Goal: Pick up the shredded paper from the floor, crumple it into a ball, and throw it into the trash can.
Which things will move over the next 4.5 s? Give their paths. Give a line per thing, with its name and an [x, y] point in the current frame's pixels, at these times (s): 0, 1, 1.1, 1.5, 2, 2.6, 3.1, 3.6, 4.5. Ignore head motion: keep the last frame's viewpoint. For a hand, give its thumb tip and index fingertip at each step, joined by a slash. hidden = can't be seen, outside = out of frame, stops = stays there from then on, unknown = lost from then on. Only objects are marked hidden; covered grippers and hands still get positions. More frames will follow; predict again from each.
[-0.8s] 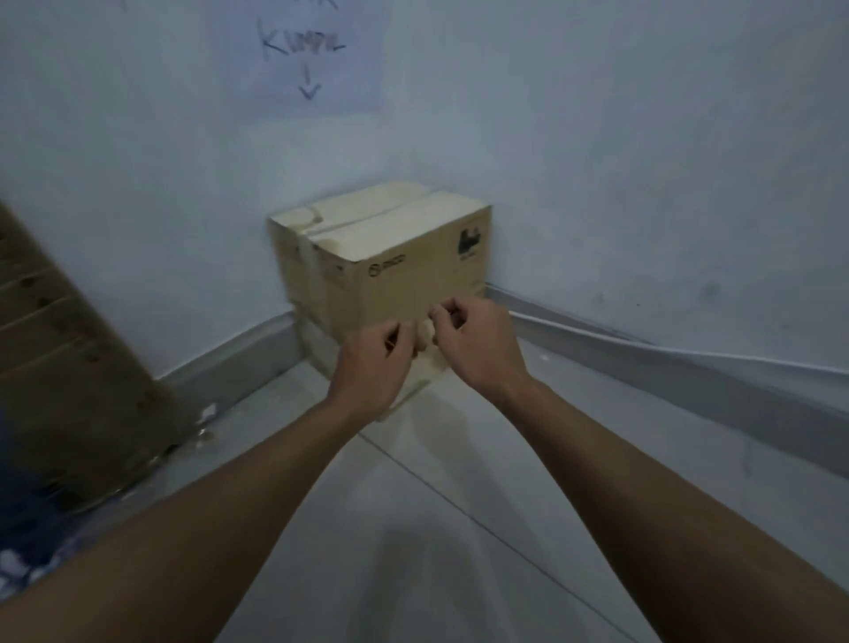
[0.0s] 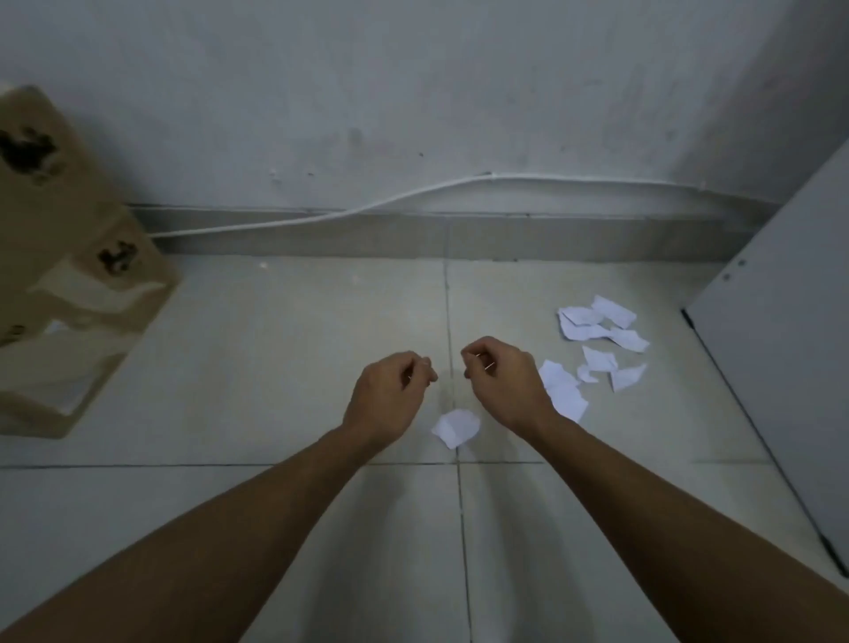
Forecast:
torn white paper scraps: [584, 361] [597, 379] [597, 376] [596, 349] [587, 356] [588, 361] [577, 367] [563, 380] [552, 382]
left hand: [423, 361]/[433, 379] [571, 432]/[552, 390] [575, 451]/[553, 396] [593, 408]/[565, 360] [597, 406]/[558, 351] [585, 399]/[569, 374] [540, 350]/[532, 334] [542, 368]/[537, 356] [542, 357]/[542, 340]
right hand: [469, 357]/[462, 358] [578, 455]/[570, 448] [590, 449]/[577, 440] [624, 352]/[635, 338] [576, 351]/[563, 343] [577, 384]/[591, 345] [549, 417]/[574, 350] [519, 413]/[541, 354] [516, 400]/[526, 388]

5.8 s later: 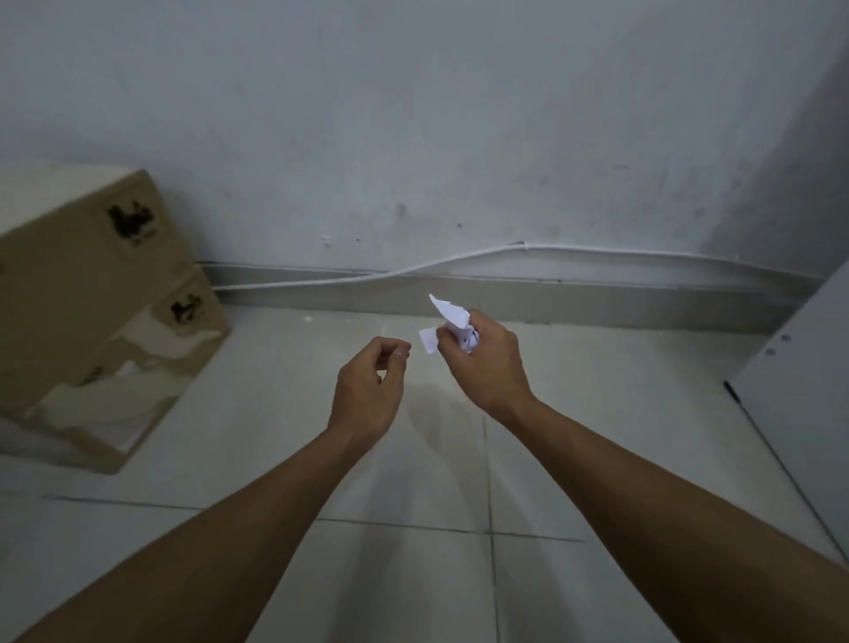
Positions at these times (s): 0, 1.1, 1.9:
torn white paper scraps: [452, 327] outside hidden
right hand: [446, 333]/[449, 340] outside unknown

